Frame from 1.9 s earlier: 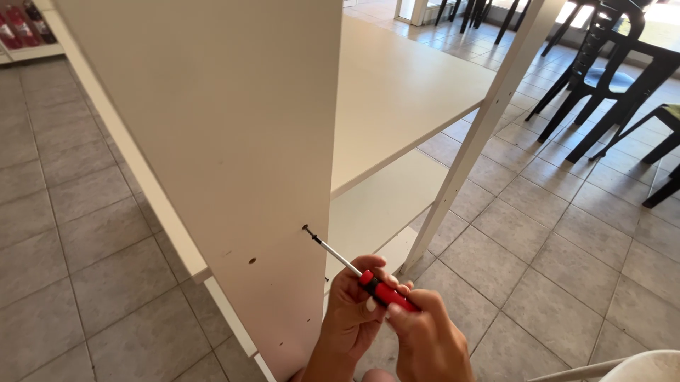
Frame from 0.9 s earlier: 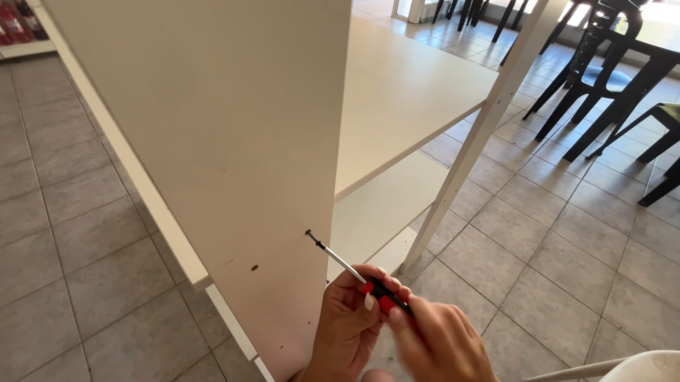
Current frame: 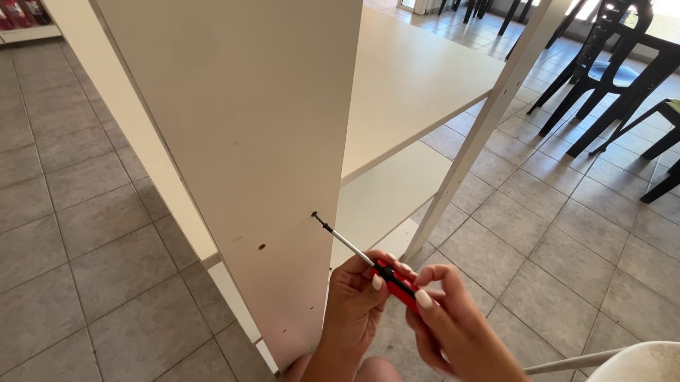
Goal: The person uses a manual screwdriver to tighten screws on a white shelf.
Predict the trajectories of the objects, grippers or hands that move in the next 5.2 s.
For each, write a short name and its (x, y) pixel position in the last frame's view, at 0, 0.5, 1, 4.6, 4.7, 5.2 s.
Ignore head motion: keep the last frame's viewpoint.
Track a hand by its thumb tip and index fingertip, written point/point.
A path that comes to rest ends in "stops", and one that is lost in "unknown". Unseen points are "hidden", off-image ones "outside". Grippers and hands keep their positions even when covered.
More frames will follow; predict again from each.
right hand: (419, 293)/(414, 296) (416, 297)/(413, 310) (418, 310)/(424, 317) (400, 294)/(414, 306) (397, 310)/(411, 307) (409, 308)/(414, 313)

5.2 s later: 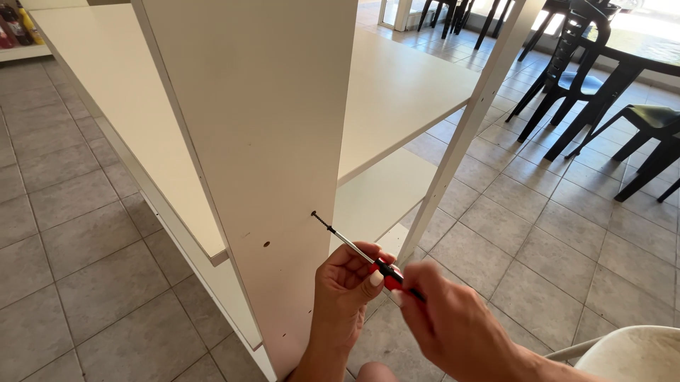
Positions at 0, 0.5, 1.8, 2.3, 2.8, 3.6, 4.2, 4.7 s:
red and black screwdriver: (384, 268) (382, 270) (381, 278) (387, 295) (419, 307) (390, 267) (390, 274) (382, 282)
left hand: (383, 274)/(377, 250) (380, 273)/(370, 250) (322, 229)/(339, 234) (329, 228)/(340, 233) (329, 222)/(338, 228) (328, 233)/(340, 223) (330, 235)/(340, 227) (328, 234)/(339, 233)
right hand: (403, 292)/(408, 296) (400, 291)/(404, 286) (388, 313)/(392, 283) (408, 326)/(409, 332) (446, 318)/(447, 312) (409, 286)/(418, 278) (404, 294)/(414, 284) (383, 308)/(396, 282)

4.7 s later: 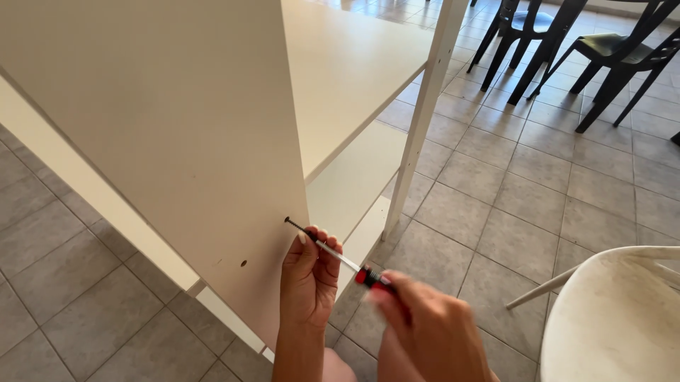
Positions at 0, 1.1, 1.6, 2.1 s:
red and black screwdriver: (365, 277) (400, 319) (379, 275) (385, 274)
long black screw: (297, 227) (322, 278) (305, 244) (316, 231)
left hand: (306, 236)/(317, 232) (370, 275)/(391, 292) (343, 253)/(360, 261) (341, 257)/(359, 261)
right hand: (371, 302)/(379, 274) (403, 331)/(392, 318) (410, 310)/(386, 283) (408, 288)/(390, 259)

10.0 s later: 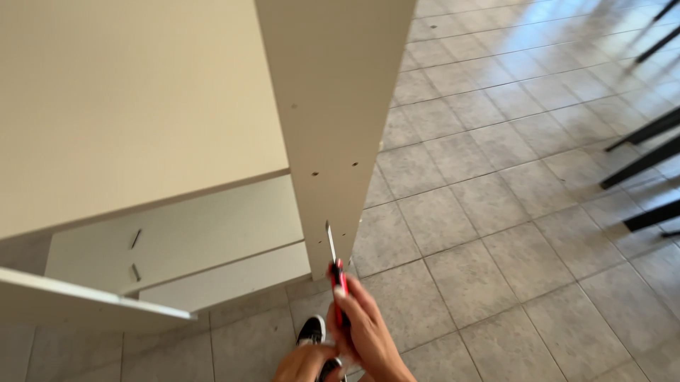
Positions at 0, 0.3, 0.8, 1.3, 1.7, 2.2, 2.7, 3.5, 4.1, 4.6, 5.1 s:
red and black screwdriver: (336, 270) (326, 253) (316, 257) (316, 256) (315, 255) (314, 256) (314, 254) (306, 259) (316, 252) (319, 247) (330, 245)
dark screw: (316, 174) (316, 174) (316, 174) (290, 206) (288, 208) (286, 209) (287, 208) (282, 216) (288, 230) (290, 260) (307, 281)
left hand: (334, 359)/(343, 362) (348, 365)/(346, 360) (353, 373)/(349, 371) (352, 379)/(349, 378) (353, 378)/(347, 381) outside outside (322, 282)/(344, 298) (307, 258)/(335, 285) (308, 259)/(340, 274) (344, 287)/(354, 292)
right hand: (335, 290)/(320, 277) (328, 278)/(309, 264) (318, 284)/(300, 268) (317, 285)/(306, 276) (316, 285)/(306, 277) (315, 286)/(305, 276) (314, 288)/(311, 258) (317, 291)/(335, 275) outside (380, 318)/(336, 332) (336, 256)/(317, 256)

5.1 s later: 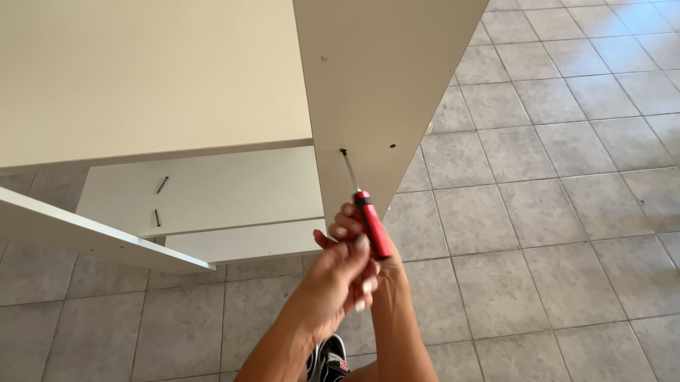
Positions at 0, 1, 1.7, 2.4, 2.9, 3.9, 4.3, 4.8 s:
red and black screwdriver: (362, 201) (328, 168) (343, 248) (351, 262) (346, 223) stops
right hand: (365, 212)/(347, 208) (352, 213)/(363, 207) (360, 257)/(366, 259) (357, 227)/(342, 230) (341, 197)/(341, 227) (348, 213)/(323, 205) (352, 214)/(332, 210) (346, 209)/(338, 213)

